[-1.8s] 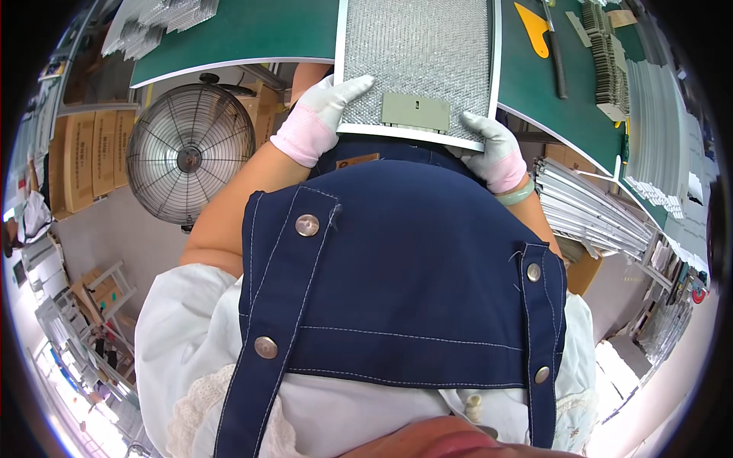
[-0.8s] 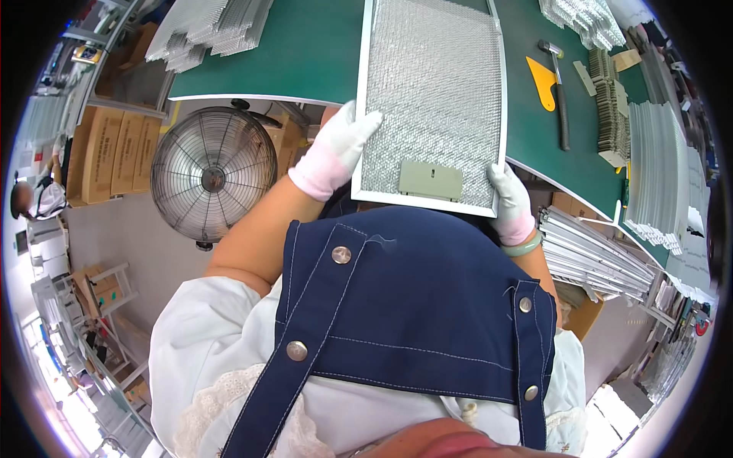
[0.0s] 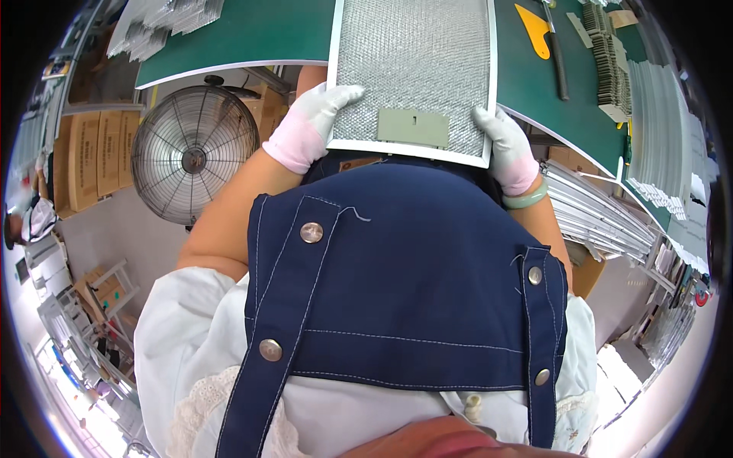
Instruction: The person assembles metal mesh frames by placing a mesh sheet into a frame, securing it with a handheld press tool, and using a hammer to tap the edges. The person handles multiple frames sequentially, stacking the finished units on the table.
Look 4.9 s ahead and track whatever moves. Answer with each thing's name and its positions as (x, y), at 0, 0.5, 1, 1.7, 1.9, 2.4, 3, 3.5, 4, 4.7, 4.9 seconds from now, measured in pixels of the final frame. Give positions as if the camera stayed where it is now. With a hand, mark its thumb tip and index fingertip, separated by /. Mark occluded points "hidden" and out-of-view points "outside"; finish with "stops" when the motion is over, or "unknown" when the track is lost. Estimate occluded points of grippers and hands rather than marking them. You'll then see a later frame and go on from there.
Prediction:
metal mesh filter with aluminum frame: (415, 63) (431, 43) outside outside outside outside (442, 32) (437, 40) (435, 35) stops
left hand: (358, 87)/(368, 88) (360, 53)/(367, 49) outside unknown
right hand: (477, 110)/(460, 98) (504, 98)/(490, 82) (531, 116)/(521, 77) (535, 132)/(532, 92) (537, 129)/(529, 84) (551, 115)/(540, 81) (512, 98)/(498, 79) (498, 100)/(488, 84) (501, 107)/(492, 89) stops

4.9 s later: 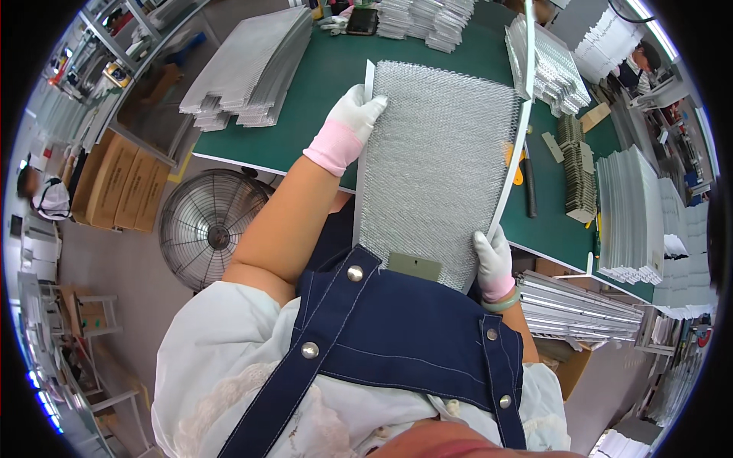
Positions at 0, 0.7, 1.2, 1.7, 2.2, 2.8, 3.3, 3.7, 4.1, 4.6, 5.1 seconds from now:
metal mesh filter with aluminum frame: (434, 172) (439, 164) (438, 163) (433, 160) (468, 175) (457, 246) (440, 234) (431, 236) (422, 233) (471, 167) (372, 230)
left hand: (385, 98)/(384, 94) (375, 75)/(378, 75) (376, 77)/(380, 75) (363, 82)/(367, 85) (404, 203)/(420, 194) (478, 188)/(480, 161) (434, 151)/(423, 135) (407, 160)/(401, 154) (399, 169)/(417, 119) (406, 187)/(373, 141) (411, 183)/(399, 157)
right hand: (477, 232)/(473, 217) (479, 244)/(477, 223) (481, 246)/(482, 220) (479, 245)/(481, 218) (558, 202)/(535, 178) (538, 238)/(529, 218) (511, 194)/(524, 202) (476, 179)/(486, 181) (460, 169)/(477, 180) (565, 141)/(550, 153) (469, 305)/(457, 280)

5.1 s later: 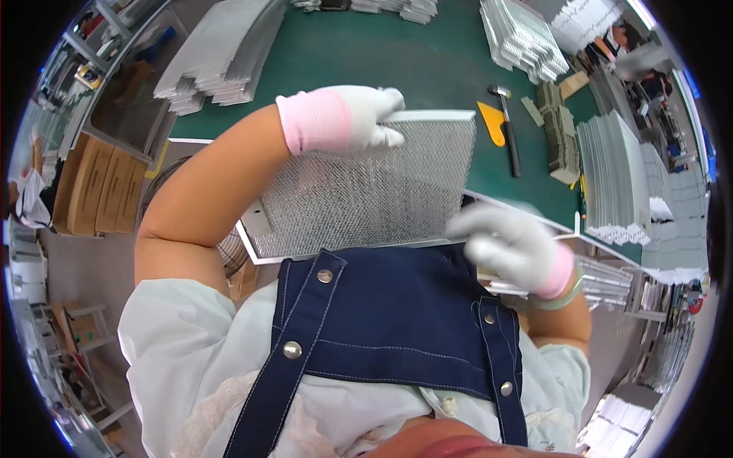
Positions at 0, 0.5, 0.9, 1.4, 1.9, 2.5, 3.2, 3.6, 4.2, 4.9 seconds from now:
metal mesh filter with aluminum frame: (361, 189) (361, 201) (359, 203) (356, 204) (360, 199) (361, 198) (351, 198) (352, 198) (351, 200) (363, 197)
yellow plastic scraper: (491, 121) (491, 121) (491, 121) (491, 121) (492, 120) (428, 155) (365, 151) (361, 150) (361, 145) (470, 137)
left hand: (399, 139)/(385, 116) (395, 138)/(385, 131) (396, 140)/(381, 134) (396, 144)/(376, 141) (388, 140)/(372, 141) (391, 140)/(377, 138) (373, 133)/(378, 131) (376, 134)/(380, 132) (374, 136)/(382, 136) (397, 137)/(377, 138)
right hand: (470, 253)/(454, 230) (423, 140)/(442, 139) (422, 143)/(429, 143) (417, 147)/(432, 146) (490, 136)/(506, 137) (446, 179)/(443, 165) (367, 171)/(377, 176) (367, 173)/(375, 170) (356, 173)/(358, 171) (424, 133)/(425, 120)

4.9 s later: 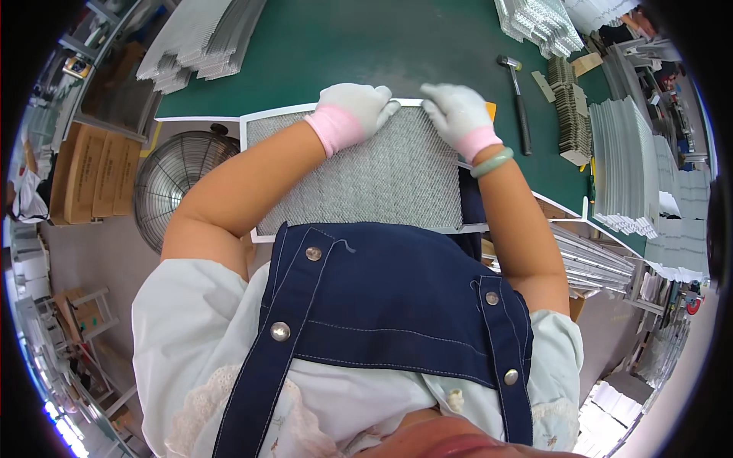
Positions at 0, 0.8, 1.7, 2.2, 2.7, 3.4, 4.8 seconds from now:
metal mesh filter with aluminum frame: (357, 172) (355, 168) (487, 93) (435, 199) (487, 75) (473, 34) (458, 9)
left hand: (394, 107)/(372, 107) (388, 101)/(366, 102) (396, 109)/(403, 95) (384, 126)/(393, 107) (388, 106)/(388, 93) outside outside
right hand: (424, 103)/(425, 89) (459, 120)/(469, 99) (479, 134)/(479, 115) (474, 142)/(462, 123) (468, 132)/(468, 120) (459, 130)/(462, 111) outside

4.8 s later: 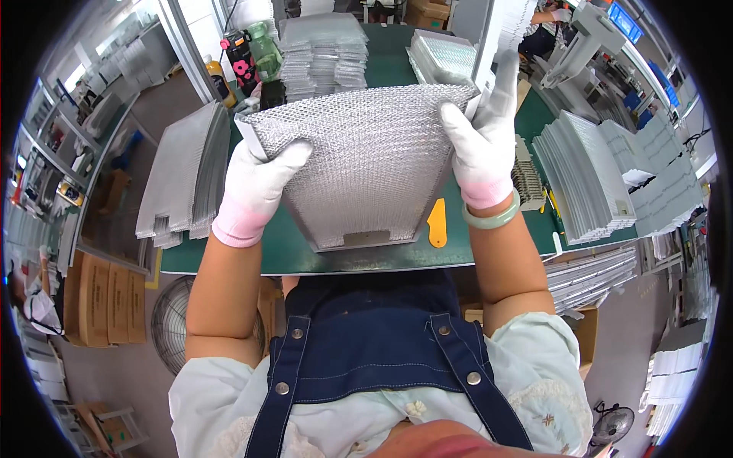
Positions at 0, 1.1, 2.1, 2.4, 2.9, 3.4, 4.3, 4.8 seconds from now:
metal mesh filter with aluminum frame: (366, 172) (358, 168) (395, 225) (397, 227) (390, 230) (384, 242) (370, 268) (374, 269)
left hand: (304, 144)/(304, 117) (314, 138)/(318, 115) (336, 129)/(318, 109) (346, 146)/(326, 114) (336, 153)/(316, 121) (346, 161)/(322, 126) (330, 200)/(307, 169) (333, 221)/(291, 176)
right hand: (440, 107)/(477, 53) (431, 104)/(411, 70) (450, 146)/(441, 126) (456, 151)/(447, 131) (443, 149)/(431, 129) (375, 151)/(380, 133) (358, 193)/(360, 167) (363, 182)/(368, 164)

